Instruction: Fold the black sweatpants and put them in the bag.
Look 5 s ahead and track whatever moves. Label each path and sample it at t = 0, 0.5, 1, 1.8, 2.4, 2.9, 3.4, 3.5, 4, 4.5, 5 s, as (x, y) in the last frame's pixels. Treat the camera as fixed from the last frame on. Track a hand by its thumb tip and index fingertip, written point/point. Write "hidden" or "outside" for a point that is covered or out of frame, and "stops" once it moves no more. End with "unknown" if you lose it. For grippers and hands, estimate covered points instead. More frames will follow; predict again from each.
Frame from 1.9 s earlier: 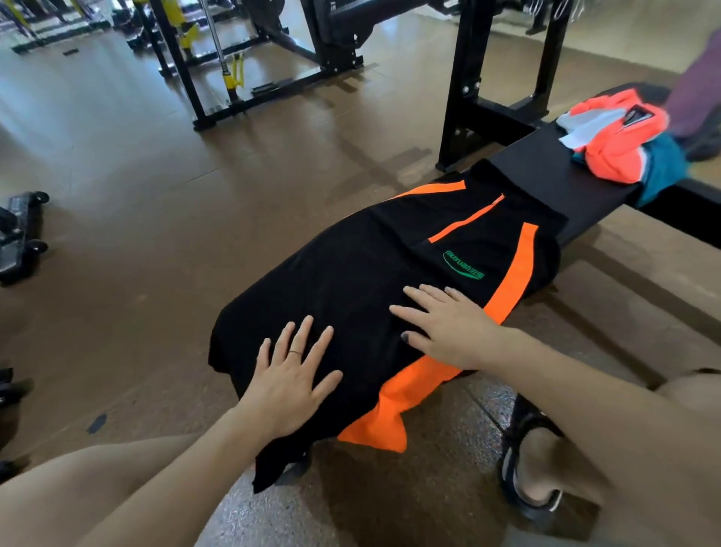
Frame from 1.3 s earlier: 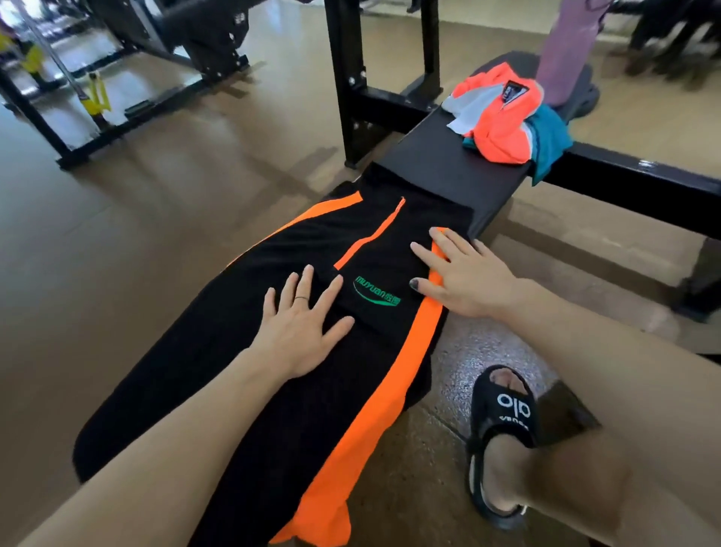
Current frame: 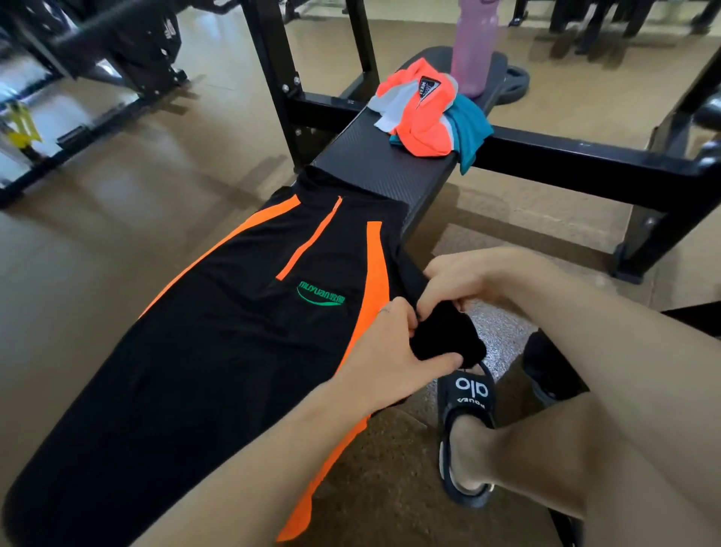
black garment with orange stripes: (242, 361) (239, 371) (246, 392) (244, 379) (259, 356) (275, 329) (262, 340) (260, 342) (259, 344) (260, 347) (254, 355)
left hand: (457, 360)/(417, 328) (411, 330)/(405, 306) (295, 339)/(305, 337) (239, 340)/(230, 350) (251, 217)/(258, 193) (271, 199)/(268, 200) (204, 214)/(203, 209) (183, 208)/(187, 201) (229, 275)/(237, 261) (221, 284)/(225, 269) (218, 339)/(223, 327)
right hand: (422, 320)/(430, 313) (378, 300)/(380, 304) (347, 265)/(351, 269) (307, 291)/(306, 264) (288, 246)/(284, 216) (288, 239)/(291, 210) (288, 241)/(290, 206) (288, 240)/(290, 205) (287, 244)/(293, 186) (245, 276)/(214, 255) (274, 263)/(253, 251)

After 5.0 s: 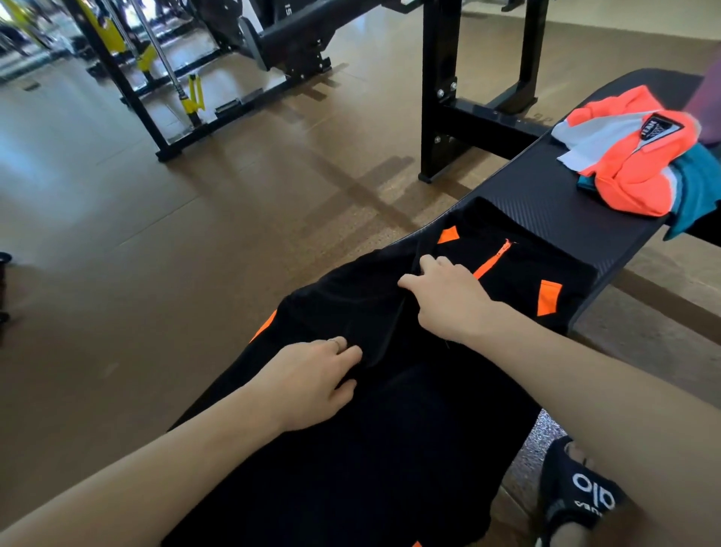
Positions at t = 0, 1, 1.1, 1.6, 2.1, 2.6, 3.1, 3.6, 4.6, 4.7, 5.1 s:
black garment with orange stripes: (377, 389) (345, 420) (341, 420) (328, 441) (288, 507) (294, 509) (319, 493) (390, 445) (469, 328) (466, 329) (453, 331)
left hand: (360, 374)/(362, 358) (144, 495)/(197, 517) (156, 509)/(216, 525) (163, 539)/(190, 527) outside/(106, 541) (102, 538)/(138, 520) (123, 456)/(120, 453) (281, 268)/(309, 261) (465, 183)/(453, 188) (466, 187)/(455, 190) (432, 227)/(419, 195)
right hand: (423, 301)/(401, 280) outside outside outside outside outside outside (492, 418)/(471, 409) (589, 253)/(600, 267) (589, 251)/(604, 263) (543, 242)/(553, 227)

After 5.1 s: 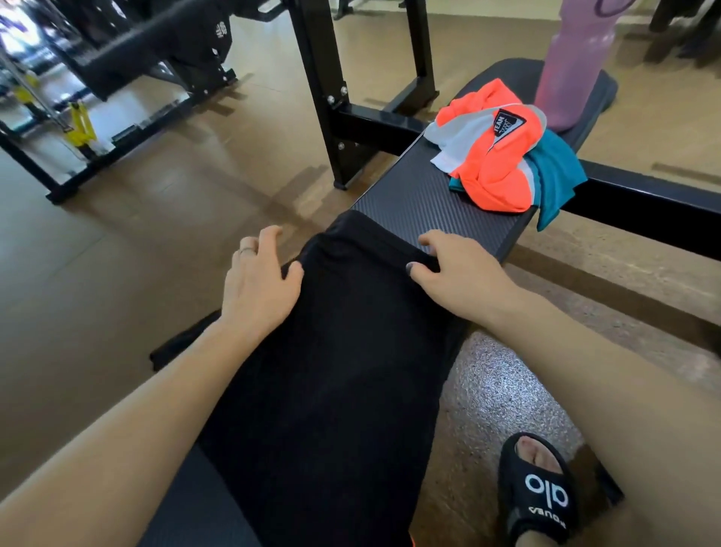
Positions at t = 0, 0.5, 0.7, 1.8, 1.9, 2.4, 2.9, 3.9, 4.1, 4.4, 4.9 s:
black garment with orange stripes: (332, 372) (334, 393) (331, 392) (118, 317) (195, 394) (242, 503) (232, 515) (257, 498) (252, 504) (253, 497) (253, 498)
left hand: (296, 260)/(279, 226) (231, 416)/(176, 417) (236, 413)/(243, 410) outside (24, 494)/(46, 487) outside outside (81, 528)/(88, 503) (76, 534)/(78, 512) (72, 503)/(75, 496) (59, 513)/(60, 489)
right hand: (407, 261)/(420, 241) (375, 261)/(389, 247) (374, 266)/(386, 263) (302, 241)/(301, 216) (352, 353)/(364, 296) (364, 417)/(381, 376) (380, 414)/(382, 366) (342, 368)/(333, 307) (325, 365)/(306, 303) (307, 323)/(302, 282) (306, 316)/(312, 275)

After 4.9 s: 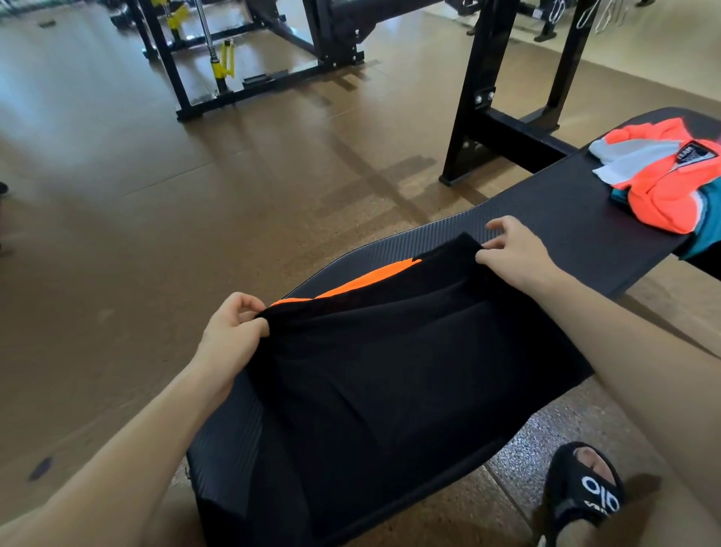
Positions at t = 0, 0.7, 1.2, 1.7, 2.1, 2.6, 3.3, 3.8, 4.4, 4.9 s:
black garment with orange stripes: (406, 378) (405, 377) (406, 381) (424, 413) (438, 418) (434, 419) (434, 396) (433, 400) (452, 395) (549, 381)
left hand: (264, 331)/(269, 314) (282, 317)/(269, 309) (280, 329)/(283, 321) (301, 458)/(296, 458) (331, 534)/(337, 522) (319, 534)/(312, 507) (426, 469)/(412, 399) (338, 431)/(280, 388) (368, 415)/(366, 397) (589, 331)/(514, 304)
right hand: (478, 255)/(486, 226) (464, 255)/(465, 220) (452, 258)/(442, 251) (560, 332)/(541, 325) (593, 366)/(572, 363) (602, 406)/(579, 381) (453, 382)/(439, 330) (405, 409)/(396, 351) (413, 403)/(398, 351) (565, 297)/(497, 306)

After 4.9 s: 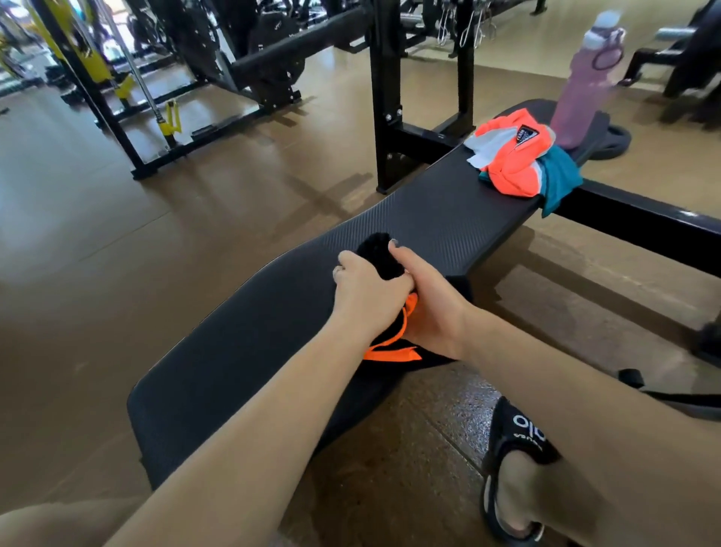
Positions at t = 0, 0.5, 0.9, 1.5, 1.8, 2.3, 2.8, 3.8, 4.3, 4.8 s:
black garment with orange stripes: (394, 316) (398, 318) (400, 316) (379, 319) (369, 335) (374, 334) (413, 323) outside outside hidden
left hand: (411, 272)/(365, 266) (366, 289)/(354, 260) (375, 281)/(343, 269) (356, 290)/(332, 285) (346, 307)/(313, 302) (351, 308)/(325, 303) (429, 301)/(416, 221) outside/(636, 501) outside/(661, 514) (605, 330)/(603, 304)
right hand: (385, 251)/(354, 270) (400, 300)/(410, 284) (412, 287)/(409, 288) (388, 293)/(383, 295) (385, 306)/(392, 305) (405, 309)/(420, 304) (420, 323)/(403, 257) outside outside (617, 394)/(603, 359)

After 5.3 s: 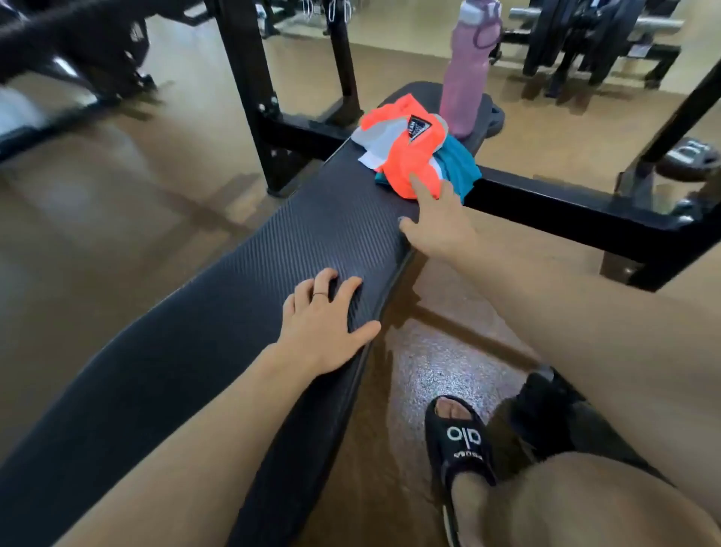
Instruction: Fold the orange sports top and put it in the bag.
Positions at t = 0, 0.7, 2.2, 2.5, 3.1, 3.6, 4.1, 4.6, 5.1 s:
orange, teal and white sports top: (413, 149) (329, 286) (203, 427) (210, 418) (143, 383) (175, 404) (178, 447) (196, 448) (128, 361)
left hand: (377, 320)/(357, 275) (208, 377)/(182, 363) outside/(49, 474) (129, 526)/(87, 440) outside (161, 472)/(89, 369) (147, 427)/(129, 433) (163, 518)/(169, 499) outside
right hand: (402, 218)/(416, 174) (205, 465)/(224, 461) (309, 345)/(303, 296) (318, 334)/(346, 268) (262, 276)/(225, 250) (237, 352)/(260, 349) (274, 493)/(255, 430) (303, 423)/(267, 380) (156, 239)/(93, 180)

